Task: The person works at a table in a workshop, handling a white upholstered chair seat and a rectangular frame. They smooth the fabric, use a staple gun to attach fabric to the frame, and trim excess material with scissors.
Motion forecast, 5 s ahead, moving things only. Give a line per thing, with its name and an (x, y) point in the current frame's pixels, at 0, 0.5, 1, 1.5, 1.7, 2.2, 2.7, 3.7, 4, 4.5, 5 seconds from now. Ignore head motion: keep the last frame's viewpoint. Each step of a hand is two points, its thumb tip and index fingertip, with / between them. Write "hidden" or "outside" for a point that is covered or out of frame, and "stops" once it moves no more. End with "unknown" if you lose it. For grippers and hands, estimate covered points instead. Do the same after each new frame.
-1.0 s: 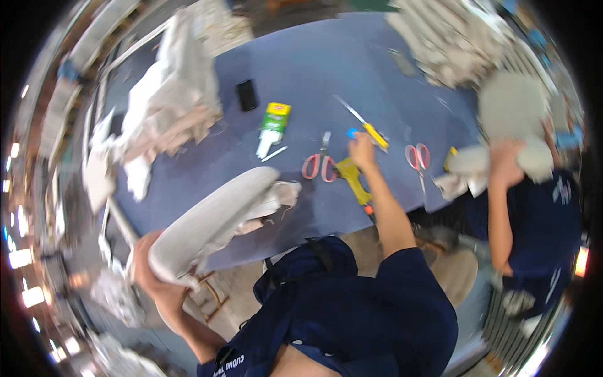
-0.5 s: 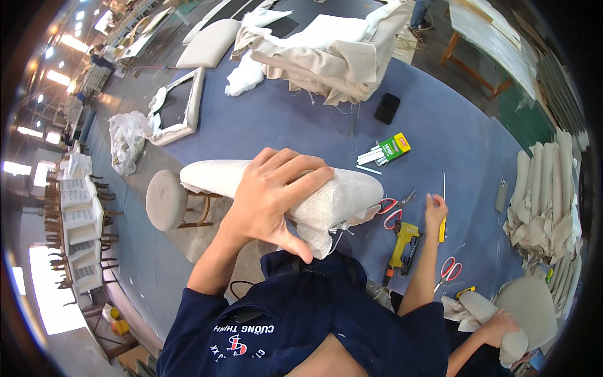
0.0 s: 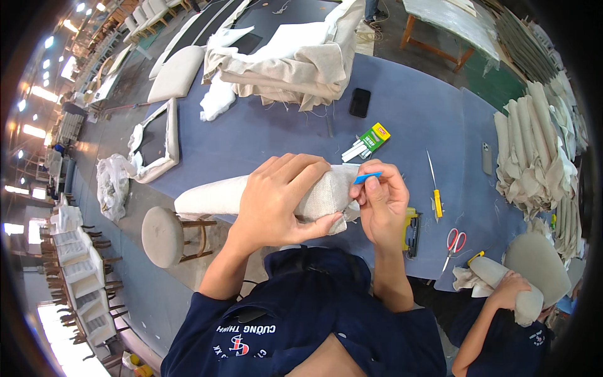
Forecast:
white upholstered chair seat: (273, 196) (262, 206) (265, 212) (267, 210) (269, 209) (270, 203) (274, 200) (286, 198) (277, 197) (253, 176) (227, 164)
small blue plastic scraper: (367, 177) (365, 195) (361, 229) (368, 226) (372, 225) (372, 221) (373, 215) (366, 215) (404, 174) (417, 185) (424, 192)
left hand: (330, 216)/(325, 170) (326, 229)/(318, 182) (337, 244)/(324, 205) (344, 242)/(332, 205) (348, 242)/(336, 205) (348, 235)/(336, 197) (347, 231)/(341, 184) (348, 229)/(343, 186) (333, 226)/(329, 181) (268, 193)/(258, 144) (219, 158)/(229, 125)
right hand: (369, 181)/(365, 172) (359, 199)/(355, 182) (346, 230)/(355, 213) (355, 225)/(362, 212) (358, 222)/(365, 209) (358, 217)/(366, 205) (359, 210)/(369, 200) (358, 210)/(369, 200) (403, 170)/(407, 162) (414, 161)/(418, 157) (237, 172)/(233, 152)

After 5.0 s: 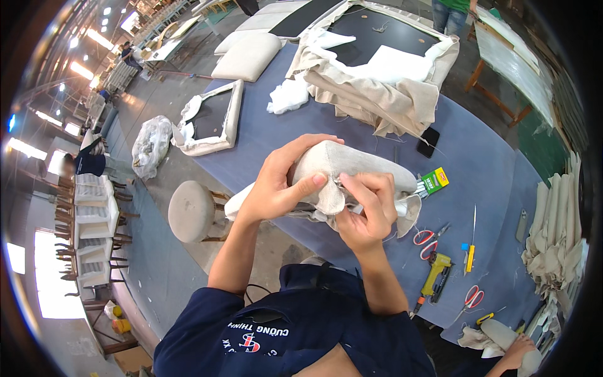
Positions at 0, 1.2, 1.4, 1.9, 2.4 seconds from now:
white upholstered chair seat: (325, 184) (307, 169) (305, 173) (357, 175) (358, 213)
left hand: (325, 177)/(334, 142) (309, 179)/(320, 138) (308, 183)/(318, 141) (288, 172)/(295, 138) (295, 223)/(284, 167)
right hand: (329, 192)/(339, 175) (318, 180)/(318, 174) (316, 183)/(318, 179) (287, 192)/(297, 181) (433, 225)/(438, 218)

